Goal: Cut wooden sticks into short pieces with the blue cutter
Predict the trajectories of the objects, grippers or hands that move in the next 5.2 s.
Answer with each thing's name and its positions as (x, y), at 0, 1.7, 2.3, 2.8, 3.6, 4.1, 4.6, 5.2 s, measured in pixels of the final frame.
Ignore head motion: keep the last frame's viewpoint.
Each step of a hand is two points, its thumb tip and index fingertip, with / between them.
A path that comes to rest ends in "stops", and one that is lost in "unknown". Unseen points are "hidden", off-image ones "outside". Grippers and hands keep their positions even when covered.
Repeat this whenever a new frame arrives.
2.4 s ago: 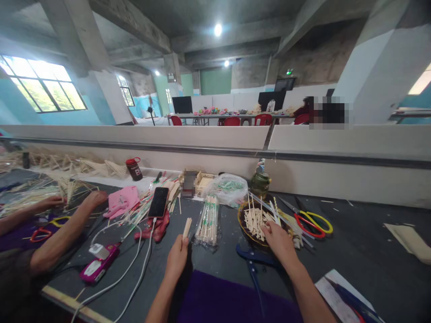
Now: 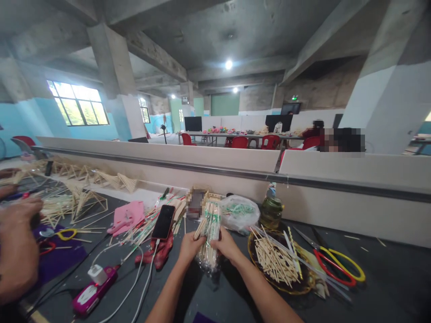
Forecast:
bunch of short wooden sticks: (200, 229) (192, 227) (223, 250) (227, 263) (223, 246) (222, 248) (221, 250) (225, 249)
plastic pack of chopsticks: (210, 238) (201, 239) stops
left hand: (206, 239)/(202, 244) (193, 236)/(190, 238) (226, 262)/(231, 266) (233, 277)/(233, 280) (230, 252)/(227, 249) unknown
right hand: (212, 245)/(212, 232) (219, 237)/(219, 233) (225, 255)/(219, 244) (224, 267)/(218, 268) (274, 291)/(267, 283) (251, 291)/(243, 282) (243, 298)/(234, 289) (249, 299)/(239, 291)

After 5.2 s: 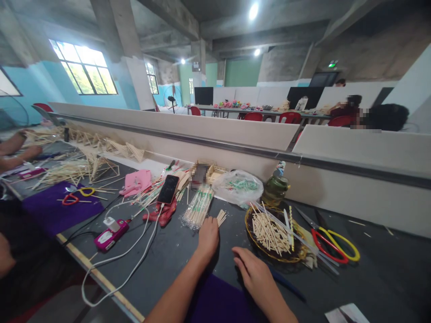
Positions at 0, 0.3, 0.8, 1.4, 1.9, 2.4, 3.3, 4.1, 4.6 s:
wooden stick: hidden hidden hidden hidden hidden (276, 211) (264, 226) (235, 228) (230, 234)
left hand: (214, 228)/(217, 227) (217, 232)/(220, 227) (216, 248)/(225, 245) (218, 246)/(221, 236) (216, 247)/(222, 238) (216, 243)/(220, 237) (217, 234)/(218, 235) (228, 237)/(229, 242) (229, 248)/(231, 247)
right hand: (237, 260)/(229, 252) (268, 248)/(263, 243) (274, 225)/(275, 230) (271, 218)/(269, 223) (262, 229)/(262, 231) (273, 221)/(274, 225) (259, 226)/(261, 235) (232, 230)/(230, 225) (230, 239)/(225, 239)

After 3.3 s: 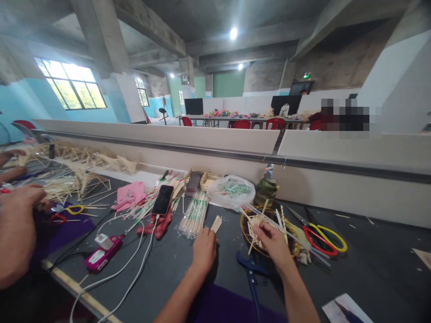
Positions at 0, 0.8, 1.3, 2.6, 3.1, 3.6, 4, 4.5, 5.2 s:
blue cutter: (252, 269) (252, 269) (252, 269) (252, 269) (231, 274) (245, 275) (240, 279) (237, 276) (243, 279)
wooden stick: (258, 226) (231, 232) (227, 238) (231, 241) (227, 241) (224, 238) (224, 258) (225, 273) (228, 276)
left hand: (214, 240)/(215, 242) (225, 242)/(227, 247) (227, 253)/(229, 253) (231, 251)/(234, 250) (229, 252)/(232, 252) (228, 252)/(228, 251) (223, 276)/(224, 278) (222, 288)/(222, 292) (220, 291)/(219, 304)
right hand: (254, 227)/(256, 235) (229, 234)/(226, 229) (227, 243)/(223, 245) (255, 267)/(258, 259) (255, 292)/(264, 268) (275, 297)/(269, 262) (264, 303)/(253, 266) (259, 305)/(242, 268) (258, 303)/(243, 275)

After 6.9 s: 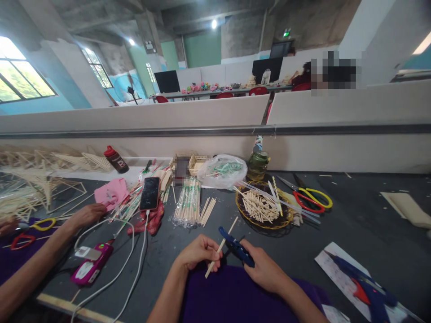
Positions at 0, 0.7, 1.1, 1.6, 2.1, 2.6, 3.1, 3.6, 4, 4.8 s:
blue cutter: (238, 250) (238, 247) (245, 235) (239, 263) stops
wooden stick: (222, 245) (217, 255) (206, 237) (201, 224) (199, 226) (207, 232) (208, 228) (209, 232) (208, 231) (212, 228)
left hand: (220, 258)/(222, 258) (221, 260)/(221, 259) (213, 230)/(212, 231) (205, 224)/(206, 219) (203, 226)/(203, 220) (208, 224)/(208, 221) (211, 225)/(210, 222) stops
right hand: (248, 265)/(240, 257) (248, 263)/(241, 259) (246, 249)/(248, 234) (234, 257)/(240, 253) (231, 231)/(230, 233) (262, 205)/(262, 209) (275, 196)/(274, 199) (266, 199)/(266, 204) (266, 197)/(265, 200) (233, 208)/(233, 208)

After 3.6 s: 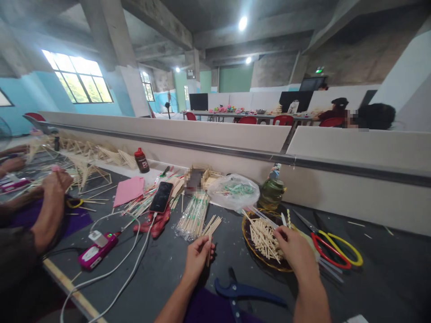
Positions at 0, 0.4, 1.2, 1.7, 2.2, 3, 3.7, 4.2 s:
blue cutter: (236, 293) (236, 293) (236, 293) (236, 293) (236, 293) (236, 293) (235, 294) (248, 293)
wooden stick: (209, 249) (208, 248) (213, 246) (215, 241) (215, 244) (214, 242) (213, 239) (214, 238)
wooden stick: hidden hidden (239, 229) (221, 233) (219, 231) (243, 230) hidden hidden
left hand: (213, 241)/(213, 241) (212, 242)/(212, 240) (215, 241)/(215, 240) (219, 243)/(220, 242) (218, 246)/(220, 246) stops
right hand: (276, 231)/(276, 237) (277, 229)/(275, 232) (238, 231)/(238, 231) (219, 240)/(215, 241) (218, 242)/(214, 245) (239, 228)/(237, 225) outside/(244, 279) (257, 321)/(248, 278)

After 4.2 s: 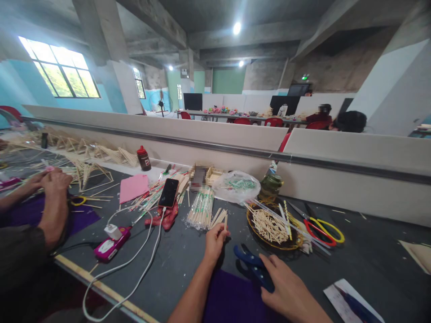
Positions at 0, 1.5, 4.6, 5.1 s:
blue cutter: (258, 268) (253, 266) (239, 265) (239, 265)
wooden stick: (225, 225) (232, 258) (210, 218) hidden
left hand: (228, 232)/(230, 234) (227, 262)/(235, 275) (212, 227)/(211, 224) (218, 222)/(219, 222)
right hand: (268, 288)/(257, 257) (264, 283)/(250, 255) (273, 221)/(273, 223) (255, 255)/(249, 253)

